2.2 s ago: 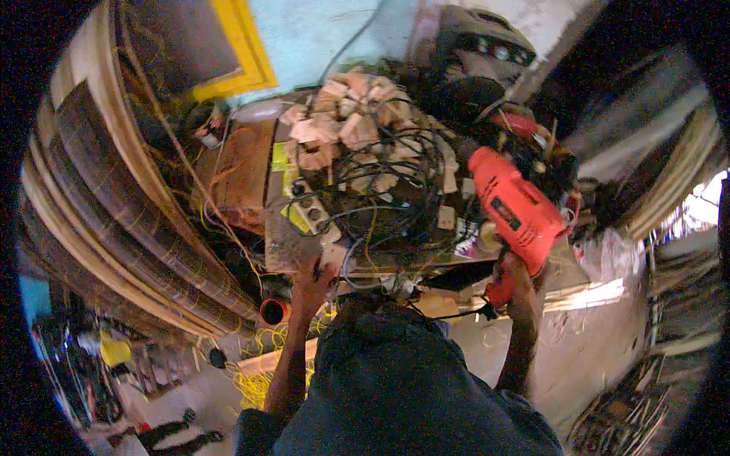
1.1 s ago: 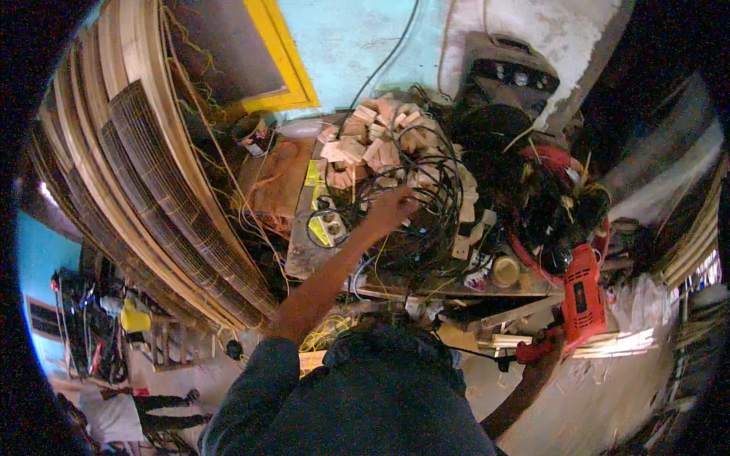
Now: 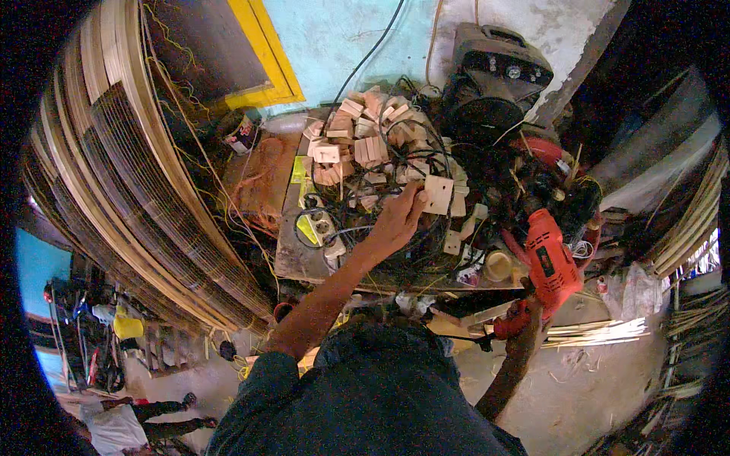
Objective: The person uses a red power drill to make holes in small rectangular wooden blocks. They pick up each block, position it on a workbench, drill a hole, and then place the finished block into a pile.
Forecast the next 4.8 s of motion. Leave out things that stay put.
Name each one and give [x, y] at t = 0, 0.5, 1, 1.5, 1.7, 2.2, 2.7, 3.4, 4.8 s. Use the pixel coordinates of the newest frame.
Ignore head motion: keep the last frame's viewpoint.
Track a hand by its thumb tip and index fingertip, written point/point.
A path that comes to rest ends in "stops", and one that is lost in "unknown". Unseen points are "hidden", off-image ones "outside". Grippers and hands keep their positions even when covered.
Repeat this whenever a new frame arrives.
red power drill: [550, 264] [531, 226] [396, 196] [343, 206] [323, 212] [310, 222] [298, 220] [287, 222] [267, 227]
small wooden block: [437, 195] [318, 249] [289, 253] [286, 255] [287, 255] [285, 256] [289, 252] stops
left hand: [423, 197]/[418, 188] [310, 254]/[314, 248] [292, 261]/[274, 259] [303, 261]/[279, 254] [300, 260]/[274, 256] [319, 270]/[295, 255] [314, 269]/[303, 249] [316, 271]/[300, 255] [319, 273]/[303, 256]
right hand: [533, 300]/[535, 290] [526, 273]/[526, 268] [416, 244]/[429, 228] [366, 247]/[372, 223] [344, 247]/[350, 228] [329, 245]/[329, 233] [316, 240]/[318, 227] [301, 232]/[305, 223] [273, 227]/[274, 216]

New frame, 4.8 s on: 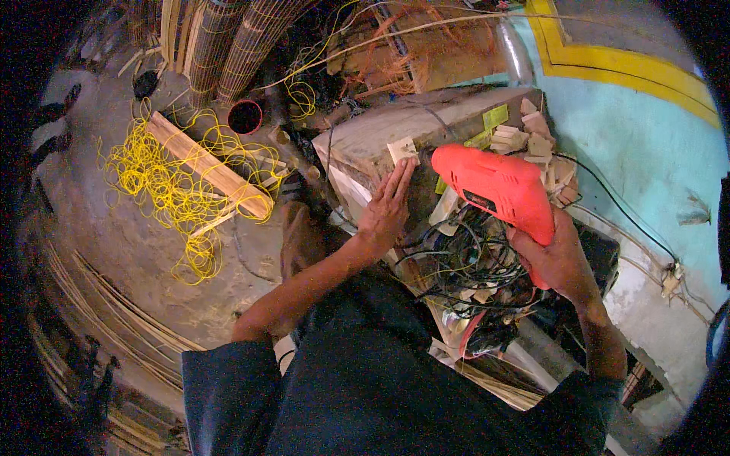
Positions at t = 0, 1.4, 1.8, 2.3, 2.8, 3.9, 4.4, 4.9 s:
red power drill: [493, 186] [456, 178] [510, 201] [494, 199] [491, 191] [523, 220] [521, 265] [509, 250]
small wooden block: [403, 152] [406, 156] [406, 149] [405, 148] [405, 148] [407, 147] [400, 143] [381, 147]
left hand: [401, 204]/[410, 172] [406, 209]/[411, 182] [403, 204]/[406, 173] [406, 201]/[409, 170] [404, 207]/[406, 177] [404, 201]/[407, 180] [392, 142]/[402, 128] [369, 151]/[366, 128]
right hand: [516, 230]/[522, 217] [478, 223]/[479, 207] [521, 253]/[521, 243] [501, 247]/[504, 240] [501, 238]/[505, 229] [521, 270]/[523, 256] [504, 307]/[506, 296] [496, 299]/[498, 286]

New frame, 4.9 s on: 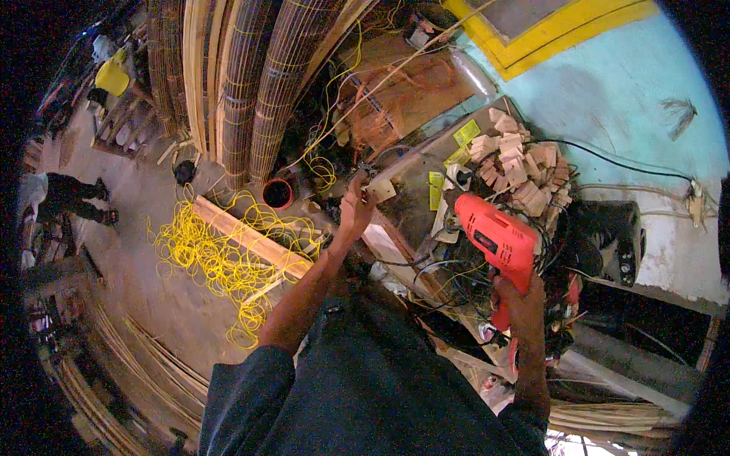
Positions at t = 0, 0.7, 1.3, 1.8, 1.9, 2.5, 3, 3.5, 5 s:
red power drill: [496, 234] [458, 216] [455, 205] [448, 192] [443, 190] [425, 184] [498, 222] [493, 313] [519, 372]
small wooden block: [381, 190] [388, 194] [388, 193] [390, 194] [392, 195] [395, 195] [384, 188] [314, 200] [511, 297]
left hand: [372, 196]/[366, 179] [386, 198]/[372, 192] [387, 193]/[378, 195] [392, 198]/[369, 195] [393, 200]/[370, 197] [394, 198]/[371, 196] [389, 192]/[370, 182] [322, 206]/[323, 200] [499, 260]/[503, 254]
right hand: [499, 281]/[499, 271] [470, 255]/[471, 247] [470, 243]/[471, 236] [470, 224]/[473, 215] [467, 221]/[467, 210] [447, 216]/[448, 207] [498, 275]/[502, 258] [472, 350]/[477, 345] [497, 383]/[493, 381]

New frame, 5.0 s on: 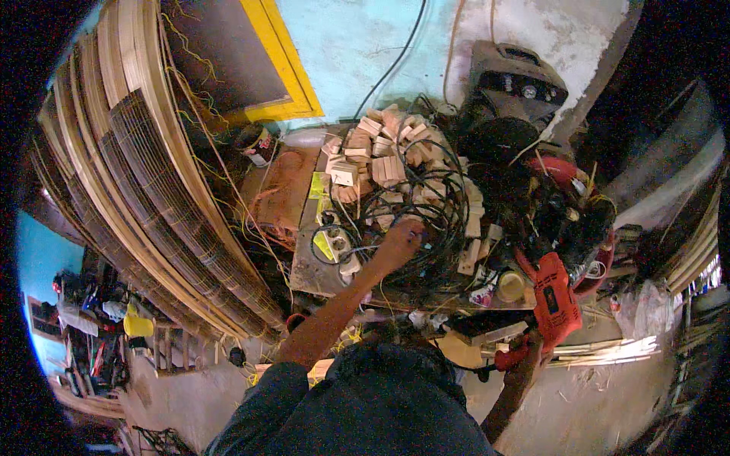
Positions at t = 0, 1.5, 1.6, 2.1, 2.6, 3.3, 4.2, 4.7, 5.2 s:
red power drill: [554, 302] [517, 241] [501, 234] [386, 231] [360, 240] [346, 246] [332, 253] [325, 250] [328, 249]
small wooden block: [343, 174] [273, 286] [282, 283] [301, 279] [300, 280] [306, 281] [307, 274] [300, 277] [301, 276]
left hand: [421, 236]/[420, 229] [279, 290]/[281, 283] [293, 290]/[292, 284] [304, 287]/[300, 282] [299, 287]/[294, 282] [305, 287]/[302, 287] [320, 280]/[312, 280] [315, 278]/[285, 276] [324, 283]/[295, 275]
right hand: [536, 335]/[534, 335] [511, 287]/[518, 278] [500, 285]/[509, 272] [408, 273]/[410, 250] [382, 276]/[385, 259] [368, 282]/[366, 262] [352, 283]/[351, 266] [348, 276]/[342, 261] [351, 273]/[350, 260]

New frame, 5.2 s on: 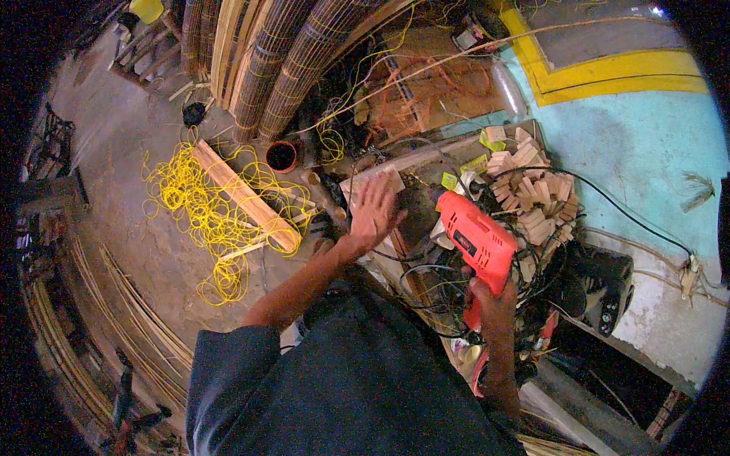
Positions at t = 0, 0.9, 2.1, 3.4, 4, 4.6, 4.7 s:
red power drill: [476, 236] [462, 203] [470, 190] [456, 192] [452, 189] [435, 188] [425, 192]
left hand: [400, 209]/[393, 176] [406, 229]/[404, 194] [410, 237]/[408, 197] [411, 235]/[406, 196] [409, 239]/[408, 201] [406, 238]/[411, 205] [405, 241]/[411, 210]
right hand: [473, 282]/[477, 266] [475, 240]/[478, 240] [482, 228]/[485, 214] [472, 229]/[476, 221] [470, 224]/[473, 214] [451, 221]/[453, 210] [442, 220]/[446, 213]

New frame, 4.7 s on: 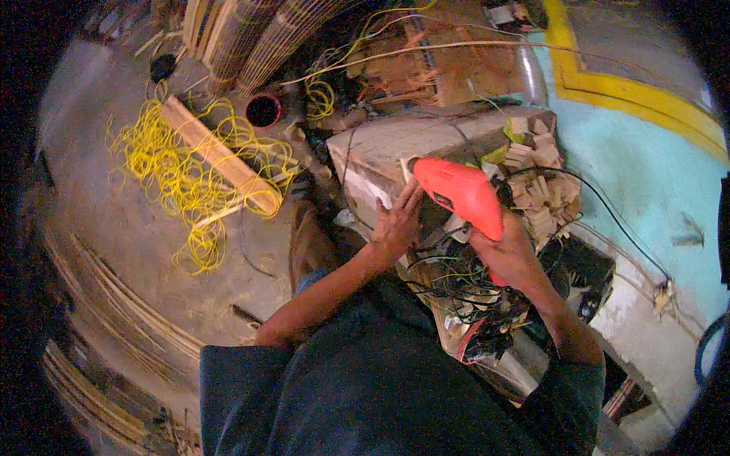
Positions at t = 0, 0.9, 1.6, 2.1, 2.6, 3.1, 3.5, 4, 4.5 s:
red power drill: [460, 194] [529, 240] [502, 308] [504, 307] [479, 275] [471, 229] [475, 226] [474, 201] [480, 211]
small wooden block: [407, 169] [409, 157] [378, 151] [386, 145] [380, 143] [392, 158] [395, 161] stops
left hand: [413, 223]/[423, 191] [411, 216]/[419, 181] [379, 151]/[373, 145] [384, 143]/[380, 131] [383, 146]/[375, 137] [398, 165]/[396, 165] [402, 167]/[402, 174] stops
right hand: [476, 229]/[480, 221] [526, 291]/[528, 274] [478, 338]/[487, 327] [479, 340]/[483, 327] [464, 314]/[469, 306] [467, 270]/[469, 262] [475, 267]/[479, 261] [480, 241]/[484, 225] [483, 254]/[487, 245]

